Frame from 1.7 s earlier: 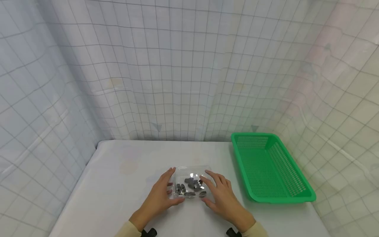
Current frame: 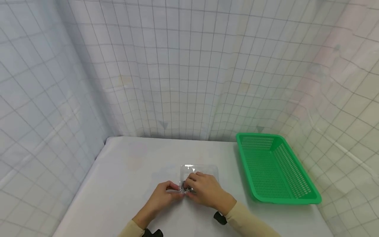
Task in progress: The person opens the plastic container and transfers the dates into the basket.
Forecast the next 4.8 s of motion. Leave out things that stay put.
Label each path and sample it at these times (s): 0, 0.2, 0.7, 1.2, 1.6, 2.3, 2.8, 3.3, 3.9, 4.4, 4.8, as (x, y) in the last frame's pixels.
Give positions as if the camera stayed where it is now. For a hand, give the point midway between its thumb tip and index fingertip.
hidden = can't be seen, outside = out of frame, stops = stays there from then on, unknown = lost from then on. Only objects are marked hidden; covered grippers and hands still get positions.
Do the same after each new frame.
clear plastic clamshell container: (199, 181) (199, 181) (200, 179) (201, 179) (201, 178) (201, 178) (202, 179) (201, 179) (200, 178) (199, 175) (200, 173)
right hand: (180, 191) (180, 191) (178, 190) (178, 191) (179, 189) (179, 184) (178, 186) (181, 177) (186, 168) (205, 152) (205, 151)

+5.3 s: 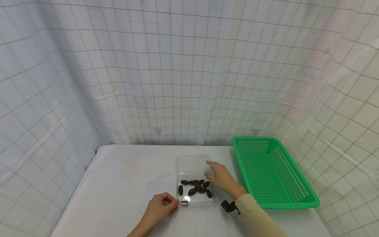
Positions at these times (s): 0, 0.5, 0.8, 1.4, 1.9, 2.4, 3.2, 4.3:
dark brown date: (192, 192) (192, 192) (192, 192) (192, 192) (192, 192) (192, 191) (194, 183) (247, 153)
left hand: (172, 202) (171, 195) (174, 192) (180, 188) stops
right hand: (200, 167) (198, 170) (193, 173) (185, 184) (185, 190) (185, 192) (188, 183) (238, 155)

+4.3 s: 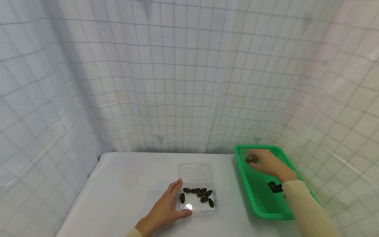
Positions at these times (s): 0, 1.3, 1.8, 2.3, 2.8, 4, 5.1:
dark brown date: (249, 161) hidden (246, 174) stops
right hand: (240, 162) (247, 165) (239, 159) (224, 164) (203, 176) (180, 198) (185, 194)

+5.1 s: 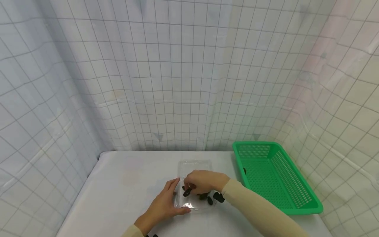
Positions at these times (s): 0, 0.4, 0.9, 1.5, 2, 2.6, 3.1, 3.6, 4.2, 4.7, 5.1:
dark brown date: (187, 192) (194, 185) (204, 176) (217, 168) (228, 162) (239, 160) (248, 160) (250, 167) (251, 171) stops
right hand: (184, 192) (191, 185) (200, 177) (214, 169) (223, 164) (234, 162) (243, 162) (245, 168) (244, 164) (233, 160) (220, 167)

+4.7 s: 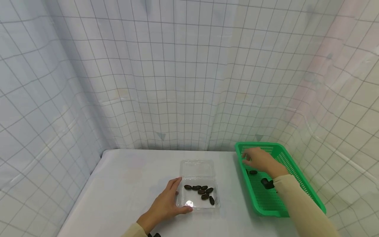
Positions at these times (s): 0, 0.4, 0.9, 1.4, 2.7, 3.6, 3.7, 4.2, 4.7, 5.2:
dark brown date: (201, 192) (201, 192) (201, 192) (201, 192) (195, 195) (202, 182) (205, 179) (228, 164) (250, 158) (259, 165)
right hand: (236, 161) (223, 167) (208, 176) (200, 182) (188, 198) (195, 184) (198, 180) (221, 166) (242, 160) (252, 166)

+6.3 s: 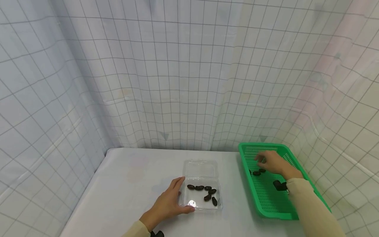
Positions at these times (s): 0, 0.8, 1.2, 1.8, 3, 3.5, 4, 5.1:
right hand: (249, 163) (233, 161) (221, 167) (206, 176) (184, 192) (186, 193) (188, 190) (189, 187)

